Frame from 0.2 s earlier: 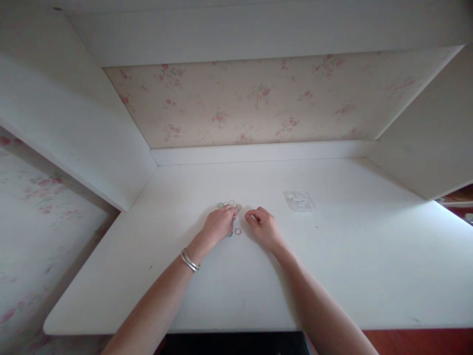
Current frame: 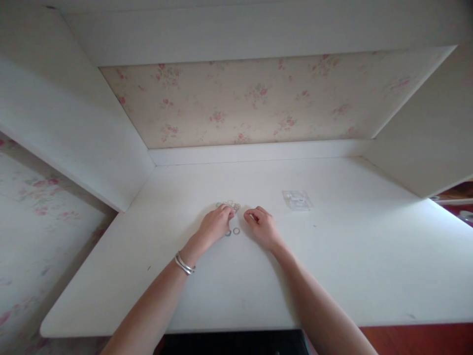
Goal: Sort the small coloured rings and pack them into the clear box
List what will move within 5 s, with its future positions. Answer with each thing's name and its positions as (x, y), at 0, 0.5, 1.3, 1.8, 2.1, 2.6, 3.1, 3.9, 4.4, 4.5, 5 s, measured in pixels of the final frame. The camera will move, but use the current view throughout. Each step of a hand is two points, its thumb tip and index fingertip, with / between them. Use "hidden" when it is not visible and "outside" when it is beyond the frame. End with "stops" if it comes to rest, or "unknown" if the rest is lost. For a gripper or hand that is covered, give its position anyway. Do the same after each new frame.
blue ring: (231, 215) (228, 232) stops
pink ring: (224, 204) (224, 204) (224, 204) (224, 204) (224, 204) (223, 203) (234, 222) (234, 232) stops
left hand: (231, 216)/(233, 217) (226, 232)/(228, 233) (220, 228)/(223, 230) (210, 221)/(214, 222) stops
right hand: (247, 215)/(244, 217) (246, 215)/(244, 216) (244, 218)/(241, 219) (236, 213)/(233, 211) (229, 207)/(227, 208) (222, 203)/(223, 208) (235, 222)/(233, 224) (238, 235)/(234, 235) stops

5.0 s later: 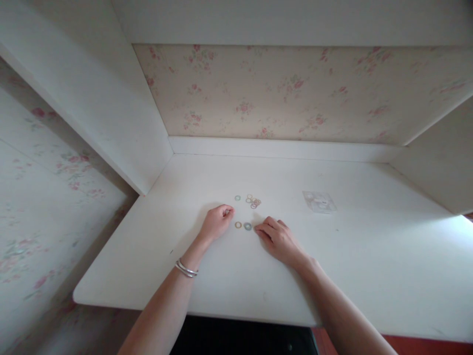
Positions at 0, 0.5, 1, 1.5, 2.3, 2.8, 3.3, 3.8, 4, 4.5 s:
pink ring: (248, 200) (248, 200) (249, 201) (247, 202) (257, 226) stops
left hand: (234, 211)/(235, 212) (234, 211)/(235, 212) (249, 206)/(251, 206) (250, 202)/(251, 204) (260, 226)/(261, 228) (261, 229)/(259, 230) (262, 229)/(260, 231) (238, 210)/(238, 213) (234, 206)/(234, 210) (234, 207)/(235, 210)
right hand: (260, 231)/(256, 231) (261, 229)/(255, 229) (275, 217)/(269, 218) (274, 217)/(268, 218) (274, 216)/(268, 218) (274, 216)/(268, 217) (274, 217)/(269, 218) (269, 213)/(265, 211) (265, 207)/(260, 203) (263, 205)/(258, 204)

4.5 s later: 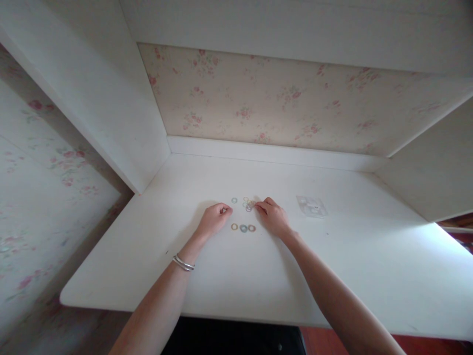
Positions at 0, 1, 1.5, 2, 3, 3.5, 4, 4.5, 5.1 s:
pink ring: (256, 205) (257, 210) (252, 228) (252, 227) (251, 229) (253, 228) (253, 228) (253, 228) hidden
pink ring: hidden hidden hidden hidden (250, 205) (250, 205) (253, 204) (251, 205) (253, 222)
left hand: (231, 209)/(232, 212) (231, 210)/(232, 212) (232, 209)/(232, 212) (232, 209)/(232, 212) (232, 209)/(232, 211) (242, 211)/(242, 213) (256, 204)/(255, 206) (255, 204)/(253, 207) (254, 220)/(256, 222)
right hand: (259, 208)/(254, 207) (259, 213)/(256, 217) (257, 230)/(251, 231) (257, 230)/(252, 231) (254, 234)/(251, 232) (266, 222)/(262, 223) (276, 214)/(269, 219) stops

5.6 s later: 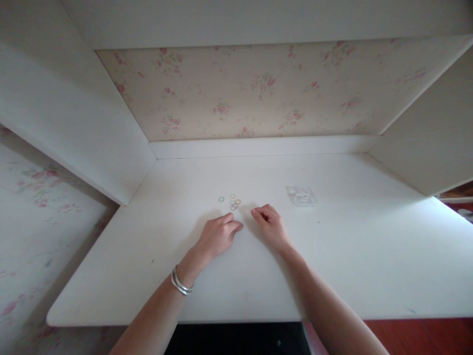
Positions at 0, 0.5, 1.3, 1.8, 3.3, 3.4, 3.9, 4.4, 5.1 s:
yellow ring: (238, 201) (238, 201) (237, 202) (238, 206) (238, 206) (238, 206) (241, 206) (226, 211) (221, 226)
left hand: (237, 227)/(242, 230) (237, 228)/(241, 231) (207, 215)/(210, 215) (208, 216)/(211, 216) (216, 213)/(220, 214) (225, 210)/(228, 212) (242, 206)/(241, 210) (225, 212)/(227, 213) (219, 228)/(223, 228)
right hand: (254, 211)/(251, 215) (253, 211)/(250, 216) (241, 208)/(237, 205) (241, 208)/(239, 209) (256, 205)/(255, 206) (256, 205)/(255, 206) (257, 204)/(253, 206) (256, 205)/(253, 206) (252, 209)/(249, 210)

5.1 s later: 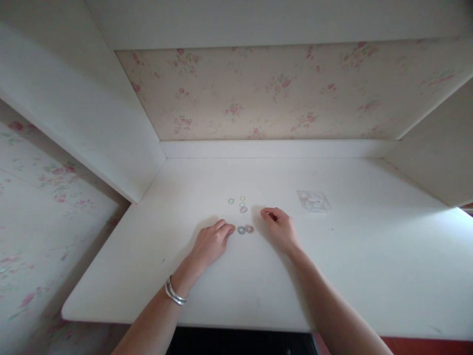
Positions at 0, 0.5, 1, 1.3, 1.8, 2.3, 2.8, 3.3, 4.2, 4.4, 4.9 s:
yellow ring: (242, 198) (242, 195) (252, 201) (254, 204) (257, 209) (230, 227) stops
left hand: (231, 231)/(233, 231) (224, 226)/(228, 227) (229, 231)/(234, 229) (230, 230)/(232, 230) (226, 224)/(230, 225) (222, 219)/(225, 219) (222, 220)/(226, 220) (223, 220)/(226, 220) (231, 207)/(232, 206) stops
right hand: (264, 212)/(260, 213) (252, 203)/(244, 196) (254, 202)/(252, 204) (257, 205)/(255, 207) (259, 210)/(257, 213) (231, 227)/(232, 228) (228, 231)/(229, 233) (235, 232)/(232, 232) (273, 214)/(269, 216) stops

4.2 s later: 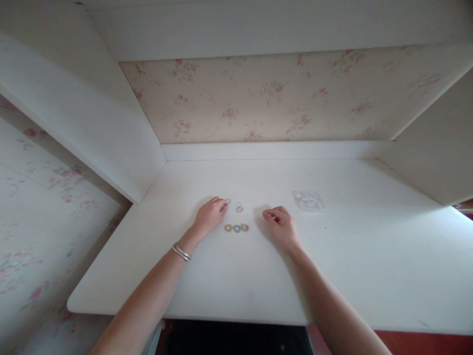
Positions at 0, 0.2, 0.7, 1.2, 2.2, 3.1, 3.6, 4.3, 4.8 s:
green ring: (228, 201) (228, 202) (227, 205) (219, 225) stops
green ring: (238, 205) (238, 205) (238, 205) (238, 205) (241, 202) (220, 223) (217, 223) (219, 228) (219, 228)
left hand: (227, 207)/(228, 206) (229, 205)/(229, 206) (227, 205)/(228, 207) (218, 224)/(220, 225) (212, 226)/(216, 226) (210, 223)/(213, 225) (209, 221)/(212, 223) (222, 211)/(224, 210) (231, 207)/(233, 206)
right hand: (266, 213)/(263, 215) (266, 213)/(263, 215) (266, 214)/(262, 215) (264, 216)/(261, 218) (243, 203)/(242, 205) (225, 223)/(222, 226) (220, 221)/(221, 224) (268, 212)/(267, 213) (267, 213)/(265, 214)

